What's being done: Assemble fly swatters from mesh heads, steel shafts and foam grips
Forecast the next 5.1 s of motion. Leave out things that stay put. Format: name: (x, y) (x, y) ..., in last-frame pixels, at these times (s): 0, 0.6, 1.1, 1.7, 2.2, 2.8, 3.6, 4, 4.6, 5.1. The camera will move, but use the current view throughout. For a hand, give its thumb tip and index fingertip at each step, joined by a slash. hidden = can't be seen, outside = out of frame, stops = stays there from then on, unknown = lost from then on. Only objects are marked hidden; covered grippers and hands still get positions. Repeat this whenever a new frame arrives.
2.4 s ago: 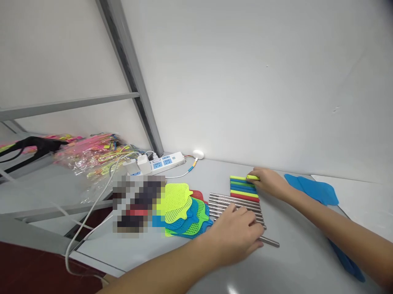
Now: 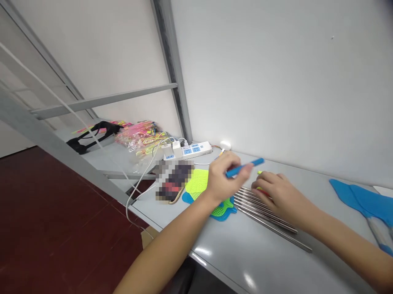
blue foam grip: (244, 167) (270, 249) (283, 260) (275, 252) (281, 266) (286, 257) (294, 256) (324, 274) (319, 272) (318, 271)
telescopic steel shaft: (273, 228) (269, 229) (323, 249) outside outside (390, 286) (372, 271) (391, 280) (376, 275) (375, 275)
neon yellow foam grip: (261, 174) (273, 177) stops
left hand: (253, 168)/(241, 175) (297, 278)/(284, 273) outside/(321, 290) (315, 292)/(311, 279) outside outside/(312, 284) (303, 282)/(301, 270) (308, 292)/(310, 276) (309, 293)/(310, 282) (310, 292)/(308, 282)
right hand: (256, 190)/(256, 193) (280, 234)/(282, 234) (334, 279)/(344, 288) outside outside outside/(374, 292) outside/(357, 279) outside/(390, 285) (391, 255)/(367, 277) (388, 255)/(366, 276)

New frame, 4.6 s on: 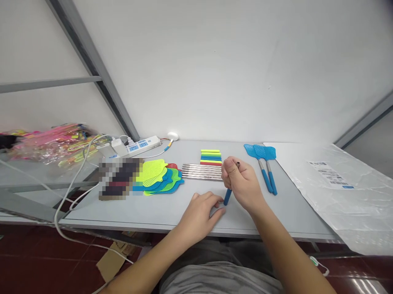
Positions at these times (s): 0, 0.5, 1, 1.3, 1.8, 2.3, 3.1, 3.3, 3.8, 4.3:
blue foam grip: (228, 195) (230, 195) (228, 199) (227, 198) (229, 194) (221, 195) (240, 199) stops
telescopic steel shaft: (234, 176) (236, 177) (233, 180) (232, 177) (252, 187) (244, 187) (233, 203) (221, 197) stops
left hand: (224, 210)/(226, 204) (225, 209)/(226, 205) (225, 209)/(224, 208) (224, 209)/(225, 206) (218, 202)/(216, 212) (206, 199)/(200, 215) (143, 193)/(149, 191) (144, 193)/(151, 193) (135, 195)/(139, 192) (139, 193)/(143, 189)
right hand: (226, 159)/(227, 176) (229, 161)/(229, 177) (225, 166)/(225, 183) (226, 164)/(226, 180) (267, 169)/(262, 178) (246, 183)/(230, 184) (230, 201)/(225, 199) (219, 199)/(217, 195) stops

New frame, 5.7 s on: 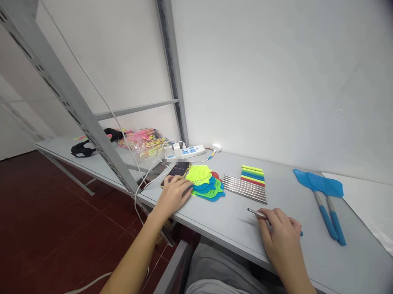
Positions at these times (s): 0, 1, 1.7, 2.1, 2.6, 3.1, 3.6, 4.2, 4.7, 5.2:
blue foam grip: (292, 229) hidden hidden hidden hidden hidden hidden (327, 248) (328, 249) (330, 252)
telescopic steel shaft: (263, 216) (221, 186) (283, 230) (291, 238) (305, 244) (302, 247) (279, 219) stops
blue mesh swatter head: (205, 186) (211, 188) (253, 193) (260, 202) (268, 198) (273, 191) (233, 194) (240, 194) (244, 192) (244, 191)
left hand: (191, 189)/(195, 187) (203, 201)/(209, 199) (231, 202)/(227, 175) (221, 194)/(222, 181) (251, 186)/(250, 164) (280, 198)/(294, 199) (239, 199)/(257, 194) (254, 202)/(262, 197) (261, 204)/(267, 199) (261, 202)/(266, 198)
right hand: (260, 216)/(258, 214) (226, 183)/(222, 182) (278, 210)/(274, 200) (283, 219)/(281, 209) (293, 221)/(292, 211) (292, 225)/(293, 215) (278, 221)/(277, 223) (279, 222)/(277, 220) (282, 223)/(280, 221) (277, 220)/(274, 217)

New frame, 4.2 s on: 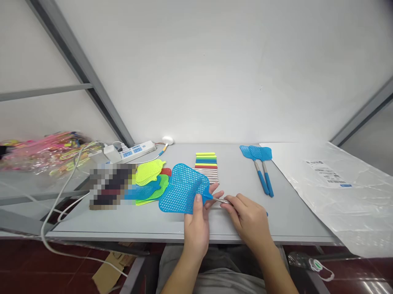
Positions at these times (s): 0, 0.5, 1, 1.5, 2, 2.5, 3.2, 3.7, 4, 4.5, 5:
blue foam grip: (259, 212) (260, 212) (260, 215) (229, 210) (235, 216) (259, 238) (256, 243) (275, 223) (264, 223) (276, 221) (281, 224)
telescopic steel shaft: (227, 202) (228, 202) (225, 201) (206, 195) (215, 198) (246, 202) (233, 200) (228, 199) (214, 201) (211, 193) (199, 193)
blue mesh swatter head: (184, 190) (188, 187) (188, 186) (169, 174) (180, 166) (234, 163) (209, 157) (182, 171) (159, 175) (141, 163) (104, 155)
left hand: (199, 194)/(207, 185) (204, 194)/(212, 186) (204, 192)/(210, 186) (184, 181)/(189, 176) (197, 181)/(207, 182) (244, 185)/(252, 195) (223, 179)/(231, 185) (209, 187)/(218, 187) (186, 186)/(194, 189) (202, 188)/(211, 189) (173, 180)/(179, 182)
right hand: (225, 204)/(224, 201) (227, 204)/(227, 202) (221, 204)/(221, 201) (228, 211)/(224, 209) (229, 211)/(223, 216) (247, 203)/(239, 212) (236, 208)/(235, 224) (230, 200)/(228, 206) (220, 204)/(221, 213) (228, 202)/(229, 206) (236, 209)/(234, 211)

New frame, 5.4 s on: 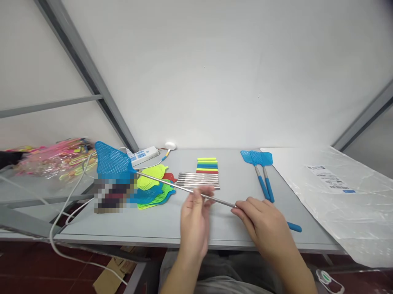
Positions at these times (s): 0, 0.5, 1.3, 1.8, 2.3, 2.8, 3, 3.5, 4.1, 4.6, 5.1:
blue foam grip: (287, 225) (281, 223) (333, 225) (306, 213) (279, 201) (273, 211) (274, 211) (262, 210) (276, 210) (268, 214) (286, 213)
telescopic steel shaft: (203, 195) (187, 192) (201, 182) (180, 175) (161, 172) (168, 175) (162, 175) (177, 173) (188, 189) (196, 192) (215, 194)
blue mesh swatter head: (114, 163) (80, 155) (83, 140) (65, 135) (66, 138) (66, 137) (58, 137) (95, 135) (90, 165) (112, 164) (139, 172)
left hand: (194, 189)/(203, 189) (175, 183)/(185, 189) (146, 162)/(156, 163) (177, 170)/(187, 176) (159, 167)/(171, 172) (186, 175)/(195, 180) (189, 177)/(199, 183) (224, 187)/(237, 192) (146, 175)/(157, 182) (175, 180)/(187, 193) (163, 180)/(178, 174)
right hand: (238, 209)/(238, 211) (239, 210)/(236, 213) (281, 213)/(280, 209) (266, 204)/(263, 203) (284, 206)/(282, 202) (272, 214)/(270, 211) (272, 214)/(269, 212) (261, 213)/(257, 212) (274, 214)/(271, 209) (270, 216)/(266, 210) (281, 216)/(277, 211)

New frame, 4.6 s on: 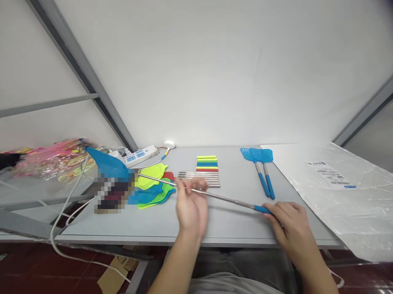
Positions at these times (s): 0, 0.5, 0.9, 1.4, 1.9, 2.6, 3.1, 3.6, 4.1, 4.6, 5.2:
blue foam grip: (269, 212) (287, 210) (285, 211) (274, 213) (268, 214) (239, 219) (248, 204) (250, 178) (261, 184) (258, 186) (258, 186)
telescopic steel shaft: (196, 191) (216, 192) (214, 195) (227, 198) (221, 201) (218, 200) (230, 185) (243, 166) (251, 170) stops
blue mesh swatter head: (109, 164) (138, 172) (130, 176) (164, 178) (161, 185) (186, 173) (206, 157) (235, 153) (236, 153) (242, 152) (243, 152)
left hand: (175, 179)/(187, 193) (163, 180)/(178, 173) (149, 180)/(162, 180) (191, 191)/(200, 182) (172, 186)/(176, 180) (197, 179)/(206, 178) (223, 173)/(227, 170) (245, 174)/(251, 178) (249, 174)/(253, 177) stops
right hand: (271, 214)/(267, 208) (282, 214)/(278, 208) (278, 215)/(274, 209) (271, 216)/(266, 211) (263, 217)/(260, 210) (236, 211)/(231, 226) (244, 203)/(239, 201) (252, 178)/(248, 176) (268, 190)/(271, 186) (267, 196)/(266, 188) (269, 196)/(267, 187)

